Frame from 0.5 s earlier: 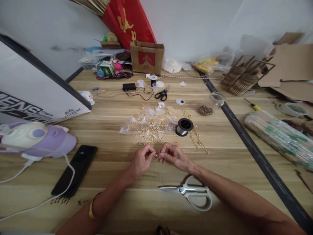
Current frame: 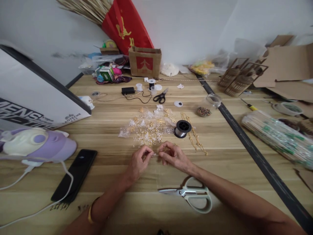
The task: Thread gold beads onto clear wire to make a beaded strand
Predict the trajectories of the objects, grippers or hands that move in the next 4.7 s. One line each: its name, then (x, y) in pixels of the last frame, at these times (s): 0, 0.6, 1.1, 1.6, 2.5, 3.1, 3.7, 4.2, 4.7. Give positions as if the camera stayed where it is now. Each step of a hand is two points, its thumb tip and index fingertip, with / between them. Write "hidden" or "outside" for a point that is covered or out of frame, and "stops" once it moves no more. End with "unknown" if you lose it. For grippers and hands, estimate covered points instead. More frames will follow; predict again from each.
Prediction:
left hand: (152, 153)/(152, 156) (154, 154)/(154, 157) (156, 157)/(156, 157) (154, 155)/(158, 156) (155, 157)/(157, 161) (154, 158)/(156, 160) (156, 155)/(155, 156) stops
right hand: (159, 154)/(160, 152) (160, 156)/(158, 157) (160, 155)/(159, 158) (160, 156)/(159, 158) (161, 158)/(158, 159) (161, 157)/(159, 161) (159, 160)/(160, 157) (159, 161)/(159, 160) (159, 160)/(157, 160)

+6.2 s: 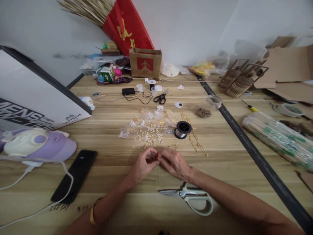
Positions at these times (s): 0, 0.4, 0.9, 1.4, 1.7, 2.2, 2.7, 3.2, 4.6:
right hand: (160, 159)/(160, 162) (160, 158)/(159, 160) (160, 157)/(160, 160) (160, 158)/(160, 161) (160, 158)/(160, 162) (159, 160)/(160, 164) (159, 156)/(160, 160) (159, 158)/(160, 162) (159, 162)/(156, 157)

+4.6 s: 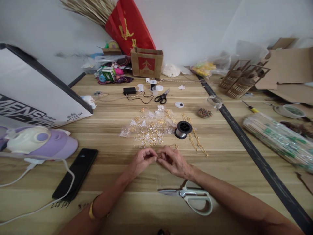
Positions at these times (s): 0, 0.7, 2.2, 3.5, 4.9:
white-handled scissors: (188, 195) (188, 195) (188, 195) (188, 195) (187, 183)
left hand: (159, 159)/(155, 159) (159, 161)/(156, 160) (159, 161)/(157, 161) (159, 167)/(158, 167) (154, 158)/(154, 158)
right hand: (159, 161)/(157, 156) (160, 161)/(159, 162) (158, 157)/(159, 159) (161, 158)/(164, 161) (190, 193)/(182, 179)

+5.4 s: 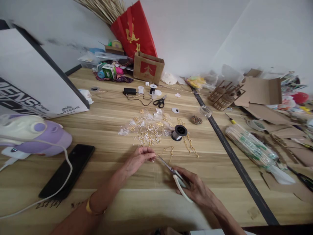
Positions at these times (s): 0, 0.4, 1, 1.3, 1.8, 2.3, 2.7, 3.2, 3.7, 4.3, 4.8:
white-handled scissors: (177, 177) (175, 176) (168, 168) (168, 167) (168, 167) (169, 167) (168, 167) (170, 169) (171, 169) (174, 175) (173, 174)
left hand: (156, 155)/(155, 156) (157, 155)/(156, 155) (157, 157)/(157, 156) (157, 157)/(158, 157) (157, 157)/(158, 156) (157, 157)/(158, 154) (157, 156)/(157, 155) (157, 156)/(156, 155) (156, 155)/(155, 151) (153, 150)/(154, 147) (153, 150)/(154, 147)
right hand: (176, 191)/(172, 170) (174, 190)/(170, 169) (171, 178)/(165, 161) (169, 175)/(165, 160) (169, 174)/(164, 160) (169, 174)/(165, 161) (169, 175)/(165, 162) (170, 176)/(166, 162) (172, 175)/(167, 161) (174, 182)/(166, 171) (176, 176)/(166, 174)

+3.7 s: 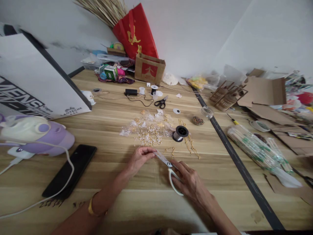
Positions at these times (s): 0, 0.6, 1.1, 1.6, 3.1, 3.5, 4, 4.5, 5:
white-handled scissors: (172, 170) (175, 176) (174, 175) (173, 175) (168, 182) stops
clear wire strand with gold beads: (164, 152) (164, 151) (165, 150) (165, 150) (161, 153) (159, 152) (155, 153) (156, 156) (156, 156)
left hand: (157, 156)/(156, 152) (154, 151)/(155, 148) (154, 151)/(155, 147) (157, 154)/(157, 151) (160, 155)/(159, 152) (157, 154)/(155, 153) (148, 155)/(148, 156) (146, 159)/(146, 162) (143, 160)/(143, 164)
right hand: (173, 176)/(168, 162) (175, 184)/(167, 172) (177, 177)/(167, 175) (177, 176)/(166, 175) (168, 163)/(167, 161) (162, 154)/(163, 157) (163, 154)/(164, 156) (164, 153)/(164, 155) (168, 151)/(165, 153)

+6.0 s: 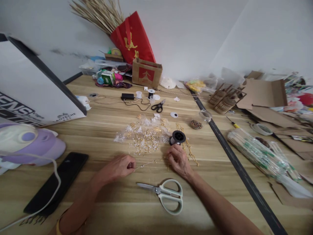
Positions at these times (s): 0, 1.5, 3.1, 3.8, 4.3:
clear wire strand with gold beads: (151, 163) (150, 164) (150, 165) (157, 166) (158, 164)
left hand: (131, 169)/(132, 174) (128, 168)/(127, 171) (131, 167)/(128, 172) (153, 174)/(151, 176) (153, 173)/(150, 178)
right hand: (170, 154)/(167, 157) (164, 155)/(166, 157) (162, 160)/(161, 163) (168, 159)/(168, 161) (181, 152)/(176, 153)

